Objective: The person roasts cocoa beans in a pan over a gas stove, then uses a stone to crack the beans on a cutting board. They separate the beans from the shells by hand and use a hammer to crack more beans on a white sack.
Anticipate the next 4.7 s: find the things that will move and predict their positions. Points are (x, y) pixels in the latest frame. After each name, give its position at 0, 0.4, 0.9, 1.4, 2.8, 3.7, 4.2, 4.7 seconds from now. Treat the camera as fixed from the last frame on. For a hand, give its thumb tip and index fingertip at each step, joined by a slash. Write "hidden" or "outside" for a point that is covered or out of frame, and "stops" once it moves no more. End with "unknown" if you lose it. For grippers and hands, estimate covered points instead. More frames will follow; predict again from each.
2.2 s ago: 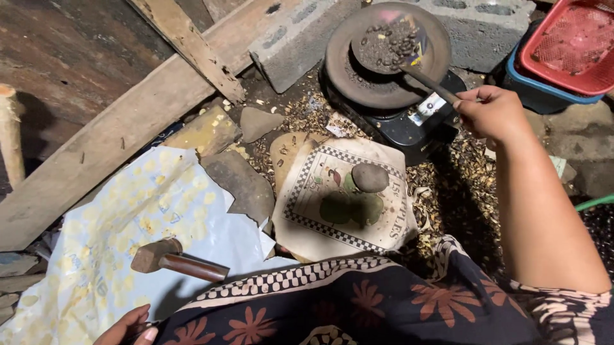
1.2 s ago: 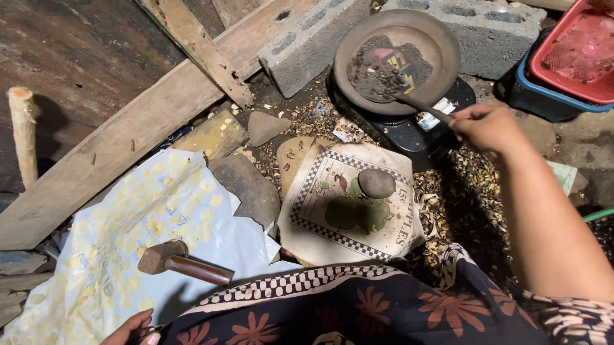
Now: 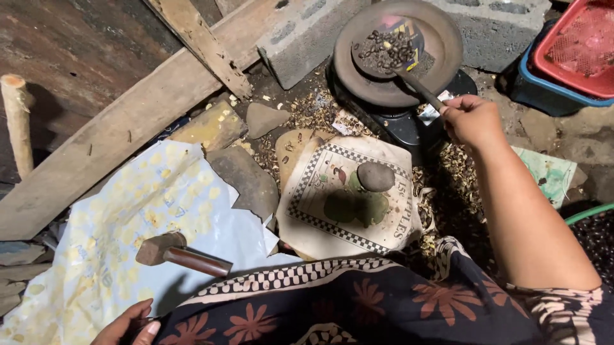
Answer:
slotted metal ladle with wooden handle: (403, 74) (402, 78) (413, 75) (411, 67) (407, 80) (415, 46) (404, 74) (421, 72)
batch of dark roasted beans: (388, 51) (387, 54) (393, 53) (393, 44) (392, 63) (397, 23) (390, 50) (401, 57)
right hand: (442, 109)/(442, 109) (445, 110)/(446, 110) (456, 109)/(455, 108) (455, 104)/(457, 101) (460, 113)/(460, 111) (478, 100)/(478, 97) (463, 111)/(463, 109) (476, 114)/(476, 113)

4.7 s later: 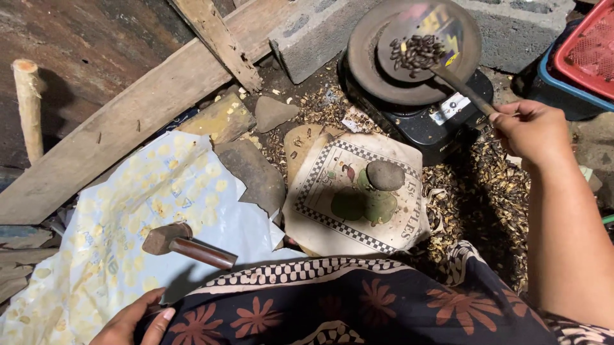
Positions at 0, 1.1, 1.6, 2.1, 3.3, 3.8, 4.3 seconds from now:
slotted metal ladle with wooden handle: (438, 69) (359, 174) (507, 139) outside outside outside (605, 192)
batch of dark roasted beans: (417, 53) (343, 182) (341, 190) stops
scoop of dark glossy beans: hidden hidden hidden hidden outside outside (590, 138)
left hand: (167, 312)/(164, 288) (358, 212)/(313, 177) stops
right hand: (493, 115)/(493, 113) (455, 231)/(455, 226) (540, 259)/(550, 242) outside outside outside (598, 275)/(592, 258)

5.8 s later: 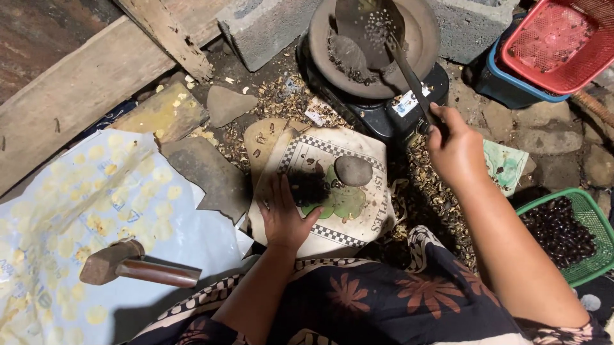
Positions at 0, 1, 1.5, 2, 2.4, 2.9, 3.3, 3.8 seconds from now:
slotted metal ladle with wooden handle: (390, 43) (345, 97) stops
round grey stone: (353, 171) (348, 167) (362, 178) (352, 172) (353, 176) (337, 176) (339, 174) (339, 165)
left hand: (323, 210)/(284, 177) (338, 207)/(328, 176) (341, 185)/(336, 179) (327, 184)/(323, 173) (331, 178)/(329, 175) (327, 182)/(323, 171) (325, 182)/(324, 175) (318, 184)/(316, 172)
right hand: (430, 136)/(429, 115) (356, 183)/(345, 160) (361, 191)/(359, 168) (345, 184)/(347, 161) (350, 189)/(353, 169) (338, 189)/(336, 165) (340, 187)/(340, 166) (336, 181)/(335, 158)

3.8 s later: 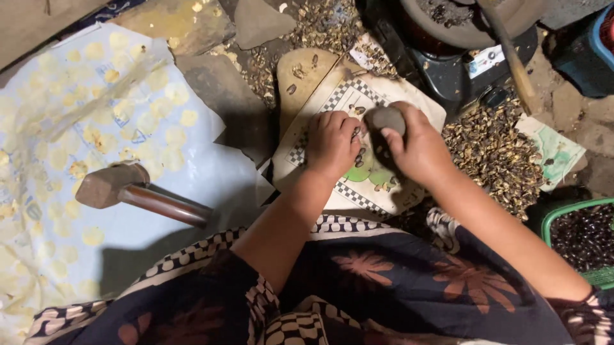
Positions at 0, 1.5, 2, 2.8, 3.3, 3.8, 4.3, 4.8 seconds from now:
round grey stone: (387, 121) (381, 115) (387, 117) (374, 130) (372, 118) (385, 130) (368, 122) (380, 110)
left hand: (355, 139)/(357, 124) (349, 133)/(352, 116) (355, 131)/(353, 121) (359, 129)/(356, 121) (346, 134)/(346, 120) (364, 126)/(363, 99) (347, 132)/(346, 124) (336, 123)/(334, 118)
right hand: (382, 138)/(387, 111) (378, 131)/(384, 100) (381, 132)/(392, 112) (379, 146)/(380, 121) (375, 135)/(377, 106) (385, 147)/(389, 122) (374, 136)/(372, 108) (383, 133)/(380, 106)

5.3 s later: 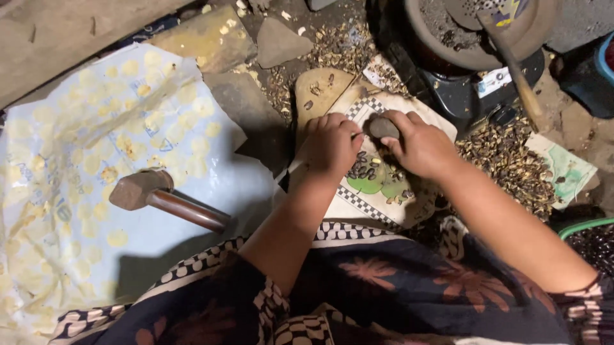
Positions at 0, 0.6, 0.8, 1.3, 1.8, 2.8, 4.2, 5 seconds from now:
round grey stone: (384, 127) (387, 119) (386, 125) (376, 120) (370, 125) (358, 127) (354, 123) (413, 121)
left hand: (359, 140)/(355, 132) (347, 149)/(342, 129) (349, 149)/(344, 127) (343, 148)/(343, 126) (333, 146)/(337, 125) (337, 137)/(338, 134) (334, 154)/(334, 128) (349, 133)/(347, 133)
right hand: (384, 149)/(382, 123) (388, 136)/(388, 110) (389, 139)/(387, 118) (379, 136)/(383, 112) (369, 149)/(378, 130) (364, 141)/(364, 116) (353, 138)/(357, 117) (394, 170)/(398, 162)

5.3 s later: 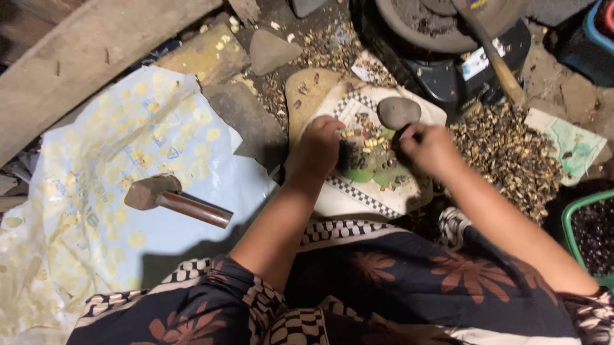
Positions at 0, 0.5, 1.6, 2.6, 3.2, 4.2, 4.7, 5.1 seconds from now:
handful of pale shelled kernels: hidden hidden (304, 135) hidden (340, 154) (288, 135) (298, 139) (307, 135)
left hand: (336, 132)/(341, 128) (375, 141)/(379, 137) (308, 114)/(316, 127) (327, 136)/(330, 142) (333, 133)/(350, 138) (285, 115)/(287, 116) (298, 120)/(300, 121) (306, 119)/(312, 116)
right hand: (405, 143)/(405, 140) (395, 171)/(392, 161) (387, 143)/(389, 141) (379, 139)/(371, 134) (363, 151)/(358, 135) (347, 126)/(345, 120) (343, 124)/(342, 126) (347, 135)/(347, 130)

